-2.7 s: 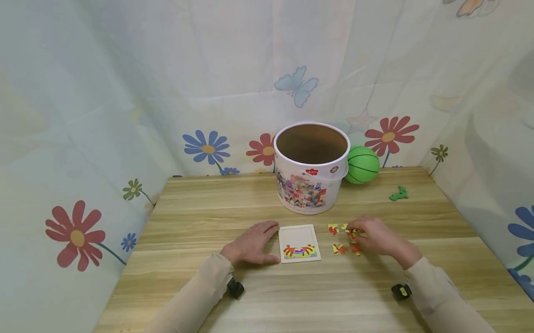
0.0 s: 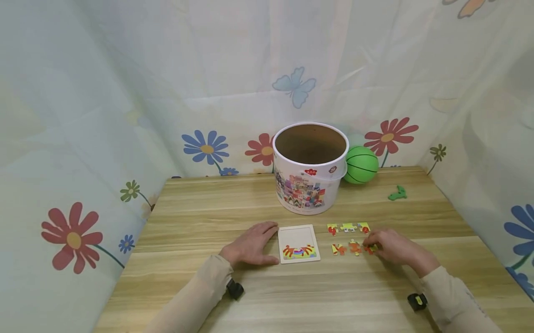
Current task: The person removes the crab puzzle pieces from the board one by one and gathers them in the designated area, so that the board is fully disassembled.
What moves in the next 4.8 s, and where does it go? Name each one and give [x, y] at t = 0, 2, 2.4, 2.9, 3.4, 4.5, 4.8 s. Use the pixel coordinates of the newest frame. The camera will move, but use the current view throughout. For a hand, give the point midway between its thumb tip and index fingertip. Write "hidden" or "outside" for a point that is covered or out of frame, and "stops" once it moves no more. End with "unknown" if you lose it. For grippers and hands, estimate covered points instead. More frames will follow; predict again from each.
right hand: [360, 248] [324, 229] [314, 228] [294, 234] [285, 241] [282, 251] [283, 252]

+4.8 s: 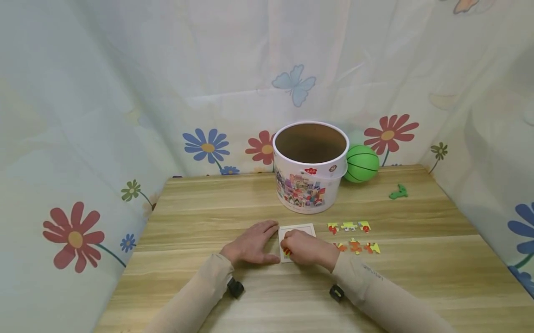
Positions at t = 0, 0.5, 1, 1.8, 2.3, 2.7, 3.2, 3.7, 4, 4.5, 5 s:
yellow corner puzzle piece with red crab legs: [287, 251] [287, 250] [288, 250] [288, 248] [289, 248] [293, 247] [303, 246] [312, 246] [319, 249] [330, 256] [337, 262]
right hand: [283, 251] [282, 251] [283, 251] [283, 249] [282, 250] [285, 248] [294, 246] [303, 247] [310, 249] [321, 256] [328, 262]

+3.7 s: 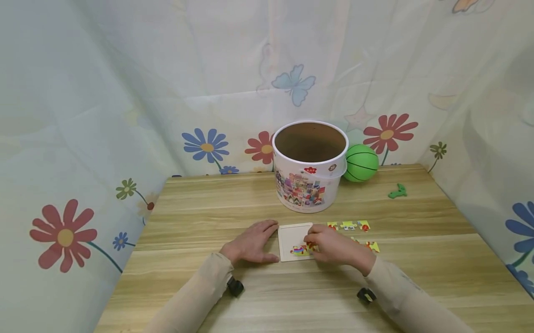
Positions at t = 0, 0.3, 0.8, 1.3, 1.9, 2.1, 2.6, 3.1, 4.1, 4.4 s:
yellow corner puzzle piece with red crab legs: [311, 245] [319, 248] [330, 255] [336, 261] [342, 266] stops
right hand: [302, 246] [310, 248] [321, 255] [327, 261] [334, 266] [334, 266] [335, 265] [334, 264] [332, 260] [325, 254]

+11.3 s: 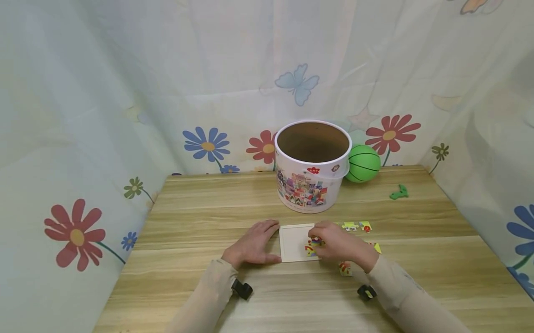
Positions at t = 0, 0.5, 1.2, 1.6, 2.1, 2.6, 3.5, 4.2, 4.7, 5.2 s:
puzzle piece with purple-blue crab belly: [315, 242] [330, 245] [344, 252] [354, 258] [358, 263] [362, 265] stops
right hand: [306, 241] [321, 245] [335, 253] [343, 258] [349, 261] [353, 263] [351, 263] [347, 254] [330, 246] [320, 242]

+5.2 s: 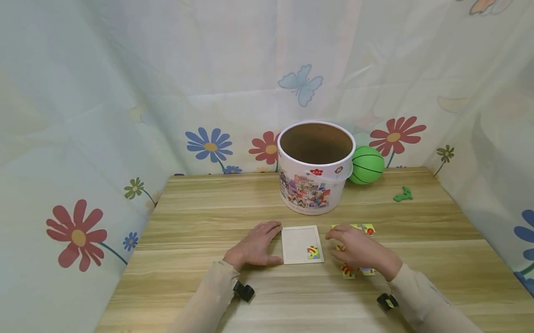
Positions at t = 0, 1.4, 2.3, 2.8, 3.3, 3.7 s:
right hand: [322, 244] [303, 249] stops

